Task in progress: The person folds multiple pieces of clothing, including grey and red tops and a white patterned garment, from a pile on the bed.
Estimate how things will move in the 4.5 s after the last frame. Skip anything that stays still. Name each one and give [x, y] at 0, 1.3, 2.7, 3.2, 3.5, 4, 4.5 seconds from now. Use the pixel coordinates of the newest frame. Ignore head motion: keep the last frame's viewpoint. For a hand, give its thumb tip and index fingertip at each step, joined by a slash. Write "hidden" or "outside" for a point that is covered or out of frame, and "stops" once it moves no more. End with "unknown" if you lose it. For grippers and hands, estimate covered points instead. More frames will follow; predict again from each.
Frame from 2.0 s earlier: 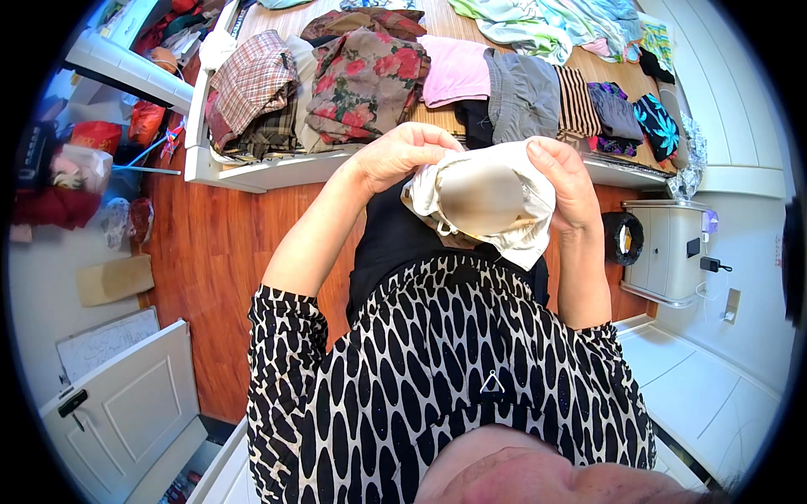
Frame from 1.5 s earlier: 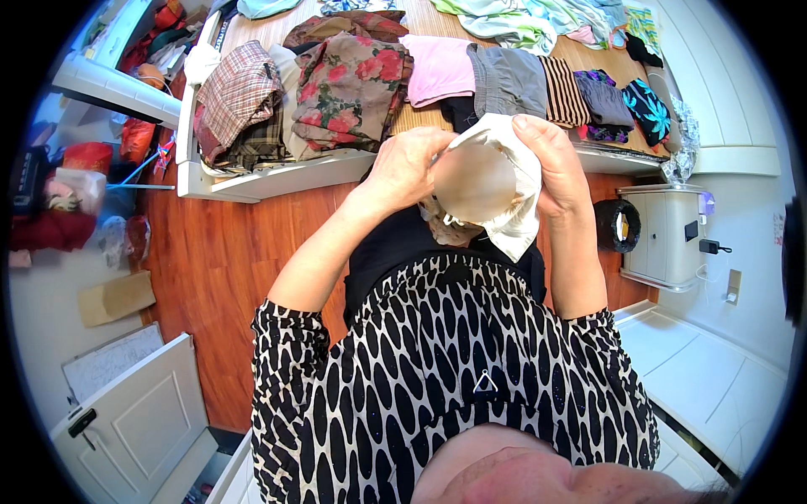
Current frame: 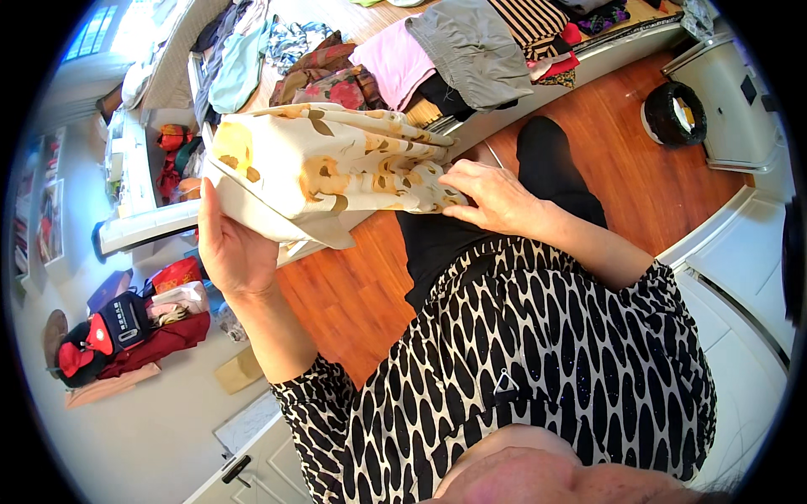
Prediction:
white garment with yellow flowers: [328, 166] [340, 244] [360, 172] [357, 135] [373, 161] [382, 208] [427, 327]
left hand: [197, 190]/[225, 150] [195, 303]/[199, 278] [208, 216]/[222, 215] [193, 178]/[204, 162] [214, 178]/[227, 174] [240, 251]/[249, 239] [296, 424]/[295, 413]
right hand: [452, 214]/[446, 185] [472, 253]/[466, 243] [527, 109]/[522, 100] [531, 71]/[527, 63] [528, 86]/[528, 79] [569, 149]/[574, 143] [637, 252]/[628, 227]

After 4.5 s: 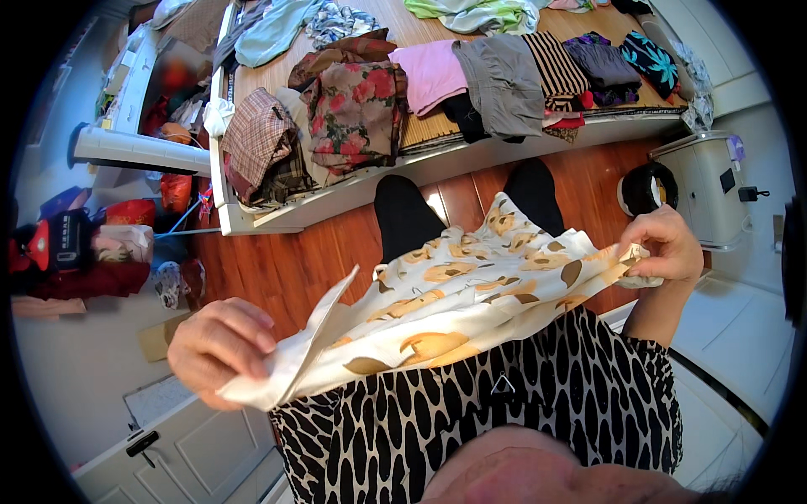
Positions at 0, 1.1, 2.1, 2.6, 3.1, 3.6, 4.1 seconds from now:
white garment with yellow flowers: [448, 302] [470, 291] [455, 275] [456, 264] [458, 257] [469, 261] [475, 257]
left hand: [248, 402]/[249, 388] [555, 373]/[551, 337] [435, 244]/[463, 227] [443, 256]/[463, 232] [396, 240]/[439, 226] [425, 265]/[441, 256] [450, 278]/[452, 245]
right hand: [631, 275]/[625, 254] [555, 237]/[538, 227] [483, 297]/[459, 274] [536, 215]/[494, 222] [524, 237]/[511, 226] [520, 244]/[509, 233] [521, 248]/[510, 224]

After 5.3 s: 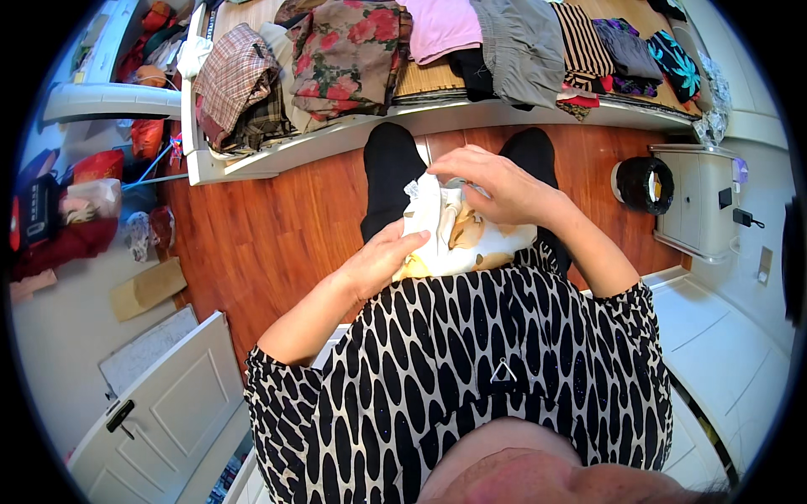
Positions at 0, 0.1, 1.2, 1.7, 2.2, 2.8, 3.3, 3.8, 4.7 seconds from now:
white garment with yellow flowers: [460, 237] [461, 237] [453, 241] [469, 201] [452, 170] [450, 55] [471, 234] [441, 228] [447, 127]
left hand: [430, 232]/[443, 221] [431, 233]/[445, 223] [429, 242]/[435, 201] [443, 212]/[450, 192] [425, 166]/[437, 157] [408, 57]/[417, 45] [446, 225]/[460, 218] [410, 198]/[436, 207] [397, 158]/[381, 138]
right hand: [464, 196]/[448, 178] [457, 195]/[434, 170] [447, 231]/[435, 229] [472, 198]/[456, 189] [487, 176]/[475, 162] [516, 62]/[493, 60] [522, 210]/[514, 159] [462, 260]/[440, 222] [480, 103]/[457, 93]

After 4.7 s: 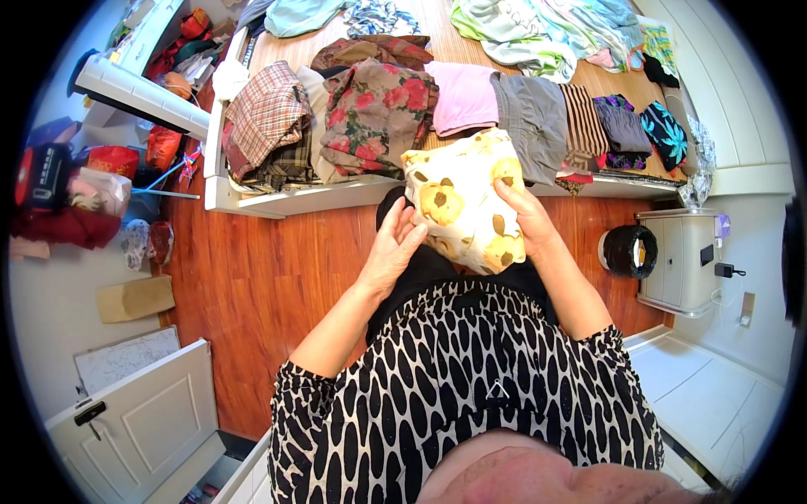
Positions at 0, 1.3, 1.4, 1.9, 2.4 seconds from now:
white garment with yellow flowers: [467, 199] [450, 229] [452, 229] [461, 217] [491, 139]
left hand: [423, 222]/[404, 202] [427, 211]/[438, 198] [429, 211]/[439, 200] [429, 192]/[442, 191] [408, 128]/[389, 103]
right hand: [497, 182]/[477, 170] [473, 215]/[453, 202] [473, 220]/[454, 205] [481, 208]/[470, 183] [506, 130]/[500, 116]

